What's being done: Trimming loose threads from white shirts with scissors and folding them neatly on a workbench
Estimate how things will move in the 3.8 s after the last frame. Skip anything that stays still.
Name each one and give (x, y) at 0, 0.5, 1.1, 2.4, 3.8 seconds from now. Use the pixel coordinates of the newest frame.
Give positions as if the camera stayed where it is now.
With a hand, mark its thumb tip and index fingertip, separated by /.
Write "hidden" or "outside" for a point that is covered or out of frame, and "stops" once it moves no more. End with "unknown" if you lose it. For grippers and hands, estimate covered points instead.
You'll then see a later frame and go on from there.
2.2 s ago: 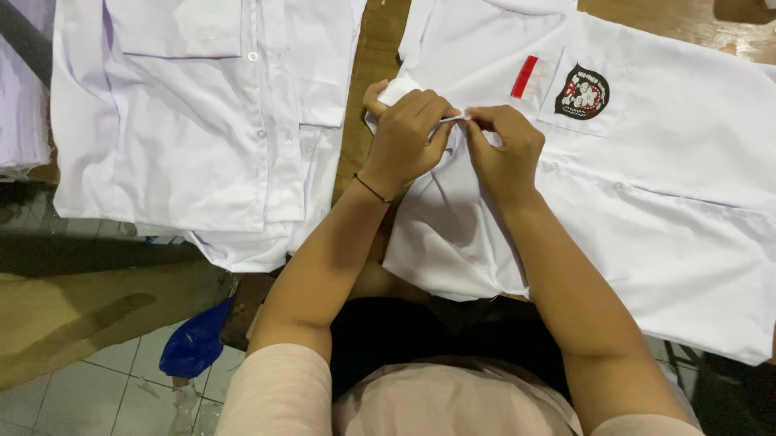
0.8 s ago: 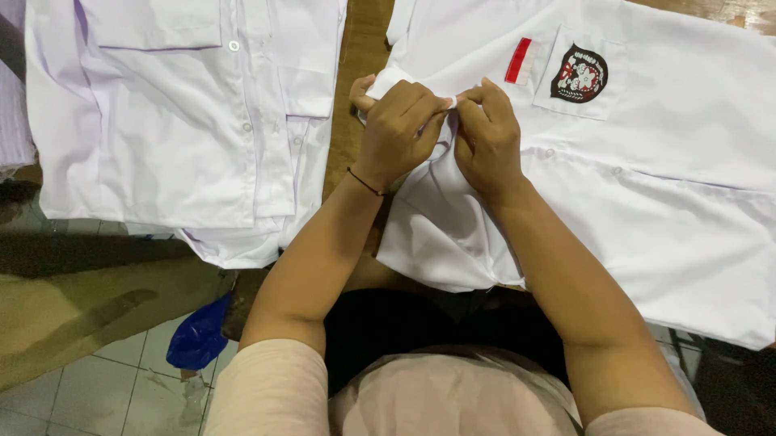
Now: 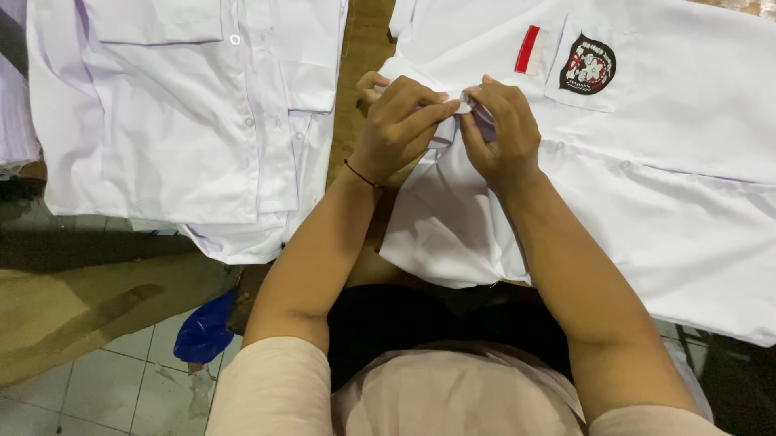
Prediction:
white collared shirt with crest and flag patch: (589, 155) (593, 157) (588, 160) (607, 156) (606, 159)
left hand: (443, 97)/(458, 107) (446, 100)/(458, 110) (437, 101)/(452, 115) (497, 174)/(517, 163) (496, 132)/(488, 126)
right hand: (465, 104)/(473, 93) (478, 99)/(469, 92) (471, 100)/(467, 97) (490, 145)/(497, 127) (506, 129)/(513, 126)

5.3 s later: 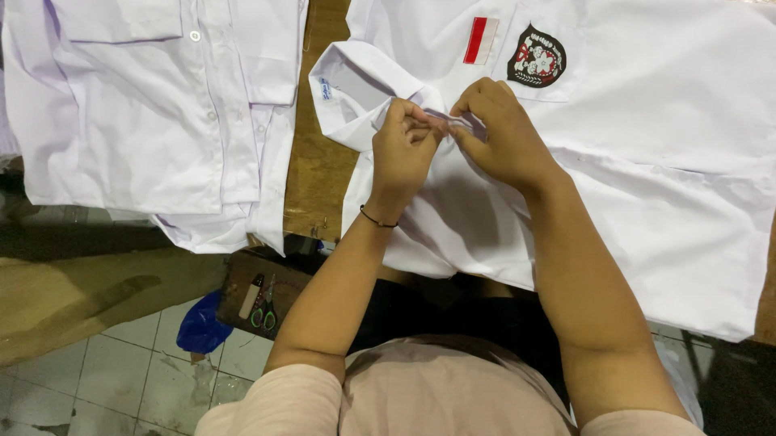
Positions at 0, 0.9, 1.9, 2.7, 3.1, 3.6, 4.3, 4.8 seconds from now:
left hand: (445, 127)/(426, 122) (443, 121)/(445, 112) (456, 110)/(450, 117) (445, 111)/(454, 112) (447, 129)/(450, 127) (399, 135)/(377, 89) (333, 125)/(340, 137) (397, 102)/(387, 112)
right hand: (453, 129)/(455, 121) (453, 122)/(466, 129) (466, 110)/(466, 116) (465, 103)/(470, 116) (493, 150)/(498, 127) (571, 155)/(571, 146) (596, 182)/(607, 167) (482, 130)/(486, 133)

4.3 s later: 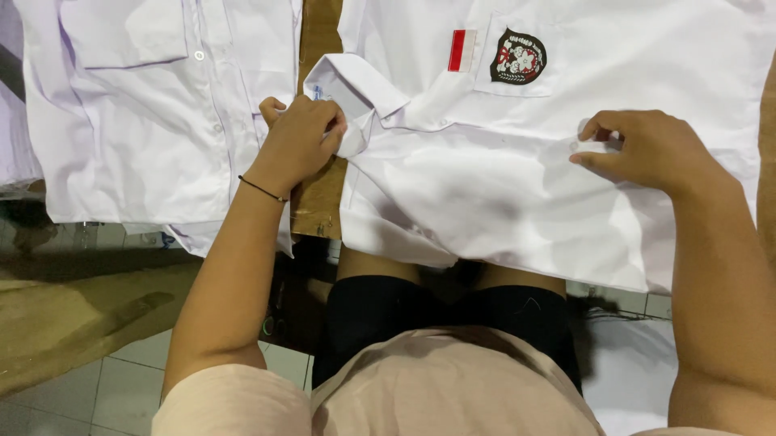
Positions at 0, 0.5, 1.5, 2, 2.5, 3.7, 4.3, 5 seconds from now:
left hand: (329, 126)/(337, 137) (387, 100)/(379, 111) (400, 91)/(389, 75) (504, 127)/(504, 124) (508, 118)/(503, 117) (509, 111)/(509, 112) (505, 115)/(507, 115) (509, 121)/(512, 116)
right hand: (578, 161)/(588, 147) (468, 121)/(472, 123) (510, 139)/(513, 127) (516, 144)/(527, 136) (510, 135)/(519, 130) (505, 123)/(518, 122) (505, 123)/(519, 125) (511, 117)/(521, 123)

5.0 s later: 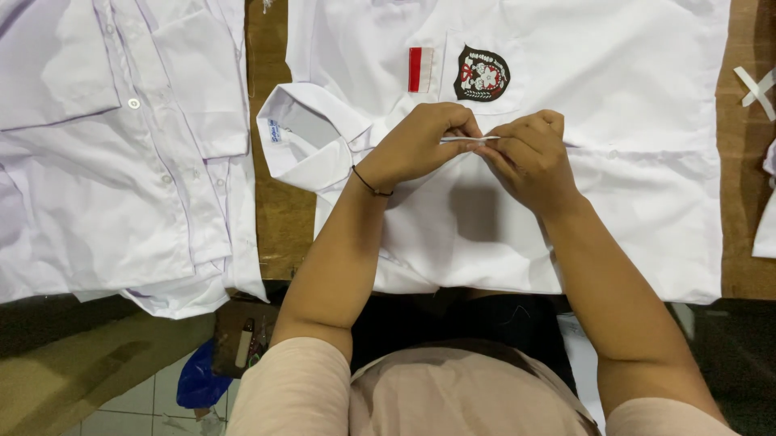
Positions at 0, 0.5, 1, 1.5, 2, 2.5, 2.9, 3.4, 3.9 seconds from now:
left hand: (476, 148)/(477, 141) (475, 141)/(478, 138) (473, 142)/(475, 140) (475, 146)/(476, 143) (479, 146)/(484, 130) (479, 137)/(481, 126) (477, 135)/(475, 136) (464, 128)/(478, 138) (493, 152)/(484, 131)
right hand: (477, 143)/(488, 147) (476, 147)/(486, 144) (479, 143)/(490, 145) (479, 142)/(485, 139) (481, 138)/(489, 143) (476, 139)/(498, 152) (485, 137)/(490, 143) (493, 135)/(498, 141) (504, 134)/(499, 137)

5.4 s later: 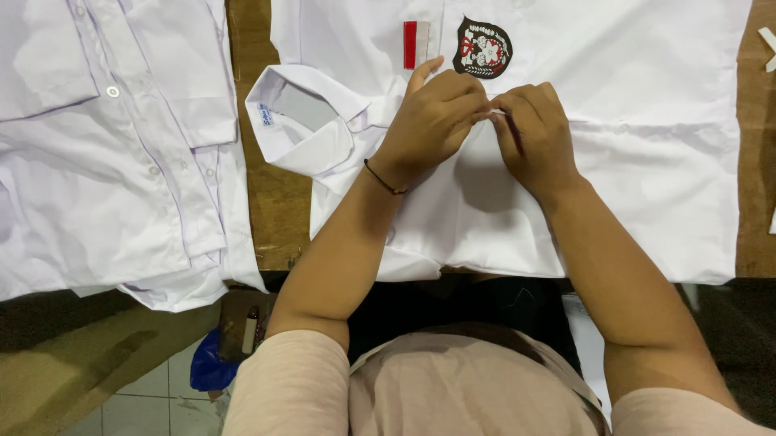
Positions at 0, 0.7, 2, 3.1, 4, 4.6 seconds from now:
white collared shirt with crest and flag patch: (504, 126) (506, 128) (511, 129) (524, 132) stops
left hand: (490, 108)/(481, 115) (471, 147)/(471, 134) (557, 115)/(551, 116) (577, 119)/(568, 112) stops
right hand: (497, 108)/(494, 107) (497, 133)/(504, 118) (562, 143)/(569, 133) (571, 136)/(580, 125) (563, 134)/(571, 130) (572, 125)/(579, 124)

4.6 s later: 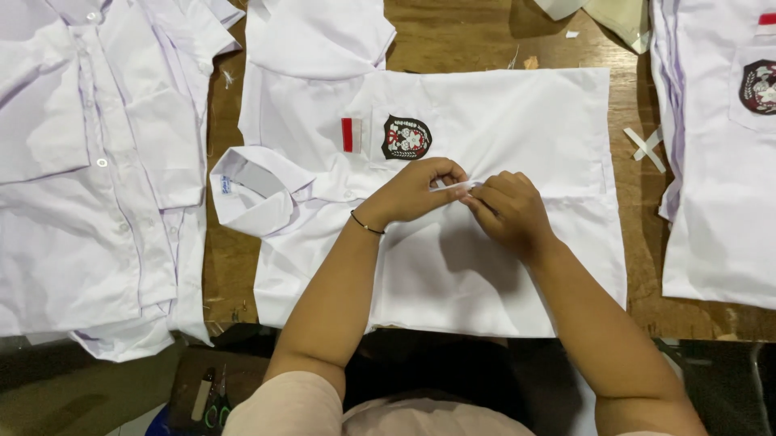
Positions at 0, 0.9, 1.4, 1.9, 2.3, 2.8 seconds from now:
right hand: (464, 196)/(473, 195) (463, 194)/(469, 177) (469, 192)/(475, 190) (476, 190)/(482, 197) (476, 183)/(472, 191) (467, 182)/(471, 186)

